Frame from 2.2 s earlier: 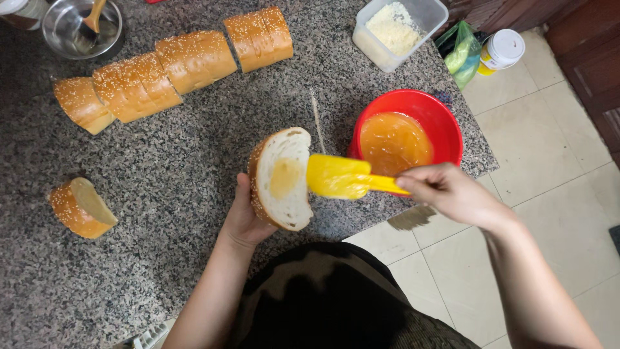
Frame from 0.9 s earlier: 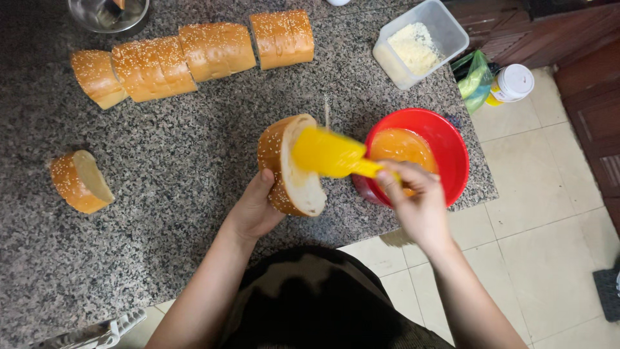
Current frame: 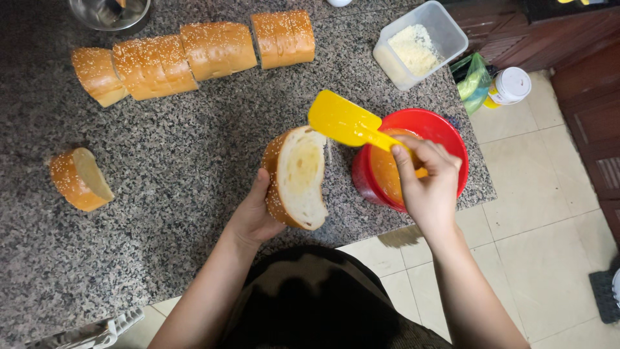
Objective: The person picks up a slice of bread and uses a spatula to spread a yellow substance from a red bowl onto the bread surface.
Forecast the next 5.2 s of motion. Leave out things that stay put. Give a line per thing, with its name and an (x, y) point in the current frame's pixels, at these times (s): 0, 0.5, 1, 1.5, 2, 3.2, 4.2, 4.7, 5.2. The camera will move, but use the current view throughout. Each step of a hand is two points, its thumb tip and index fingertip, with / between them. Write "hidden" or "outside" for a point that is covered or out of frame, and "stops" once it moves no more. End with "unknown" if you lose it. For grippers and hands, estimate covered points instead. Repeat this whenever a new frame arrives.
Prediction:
thick slice of sesame bread: (295, 178) (293, 175) (295, 168) (290, 164) (279, 159) (274, 155) (273, 154) (265, 147) (284, 157)
yellow plastic spatula: (368, 135) (355, 154) (367, 146) (353, 163) (355, 170) (353, 185) (372, 165) (421, 159) (403, 161)
left hand: (259, 168)/(305, 157) (258, 171)/(302, 155) (271, 179)/(296, 151) (267, 179)/(292, 152) (253, 170)/(285, 143) (236, 153)/(284, 137) (226, 152)/(275, 132) (221, 145)/(267, 124) (245, 152)/(285, 138)
right hand: (390, 151)/(392, 142) (381, 167)/(377, 159) (384, 166)/(381, 159) (374, 176)/(368, 170) (378, 181)/(373, 173) (389, 187)/(377, 176) (403, 172)/(398, 164) (440, 177)/(438, 168) (423, 165)/(426, 163)

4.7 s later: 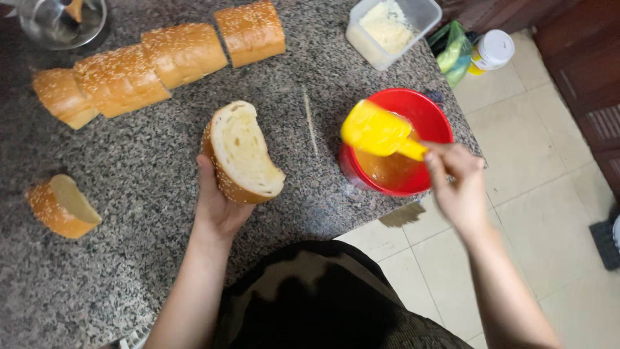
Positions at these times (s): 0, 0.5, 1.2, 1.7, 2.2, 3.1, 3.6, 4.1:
thick slice of sesame bread: (241, 153) (263, 161) (274, 164) (266, 158) (285, 168) (293, 188) (294, 196) (295, 196)
yellow plastic spatula: (402, 143) (388, 147) (393, 147) (349, 183) (345, 175) (329, 183) (332, 146) (359, 127)
left hand: (193, 159)/(241, 129) (219, 162)/(262, 140) (228, 161)/(274, 141) (222, 152)/(268, 130) (240, 159)/(289, 145) (251, 159)/(304, 160) (257, 155)/(314, 162) (256, 159)/(312, 166)
right hand: (423, 160)/(420, 150) (407, 148)/(410, 145) (427, 163)/(420, 149) (390, 181)/(380, 173) (380, 172)/(373, 162) (376, 162)/(371, 158) (370, 142)/(365, 137) (396, 127)/(394, 117)

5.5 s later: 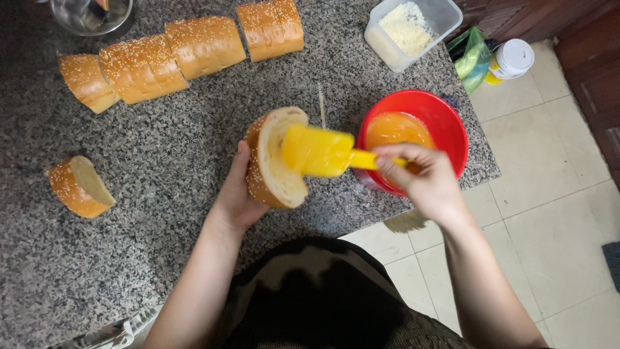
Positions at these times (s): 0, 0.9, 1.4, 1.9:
thick slice of sesame bread: (277, 158) (252, 143) (258, 141) (239, 147)
yellow plastic spatula: (349, 157) (340, 167) (346, 148) (322, 166)
left hand: (238, 141)/(286, 129) (208, 139)/(257, 120) (217, 137)/(260, 117) (204, 140)/(235, 126)
right hand: (384, 161)/(379, 152) (371, 176)/(369, 167) (376, 171)/(378, 156) (374, 187)/(365, 176)

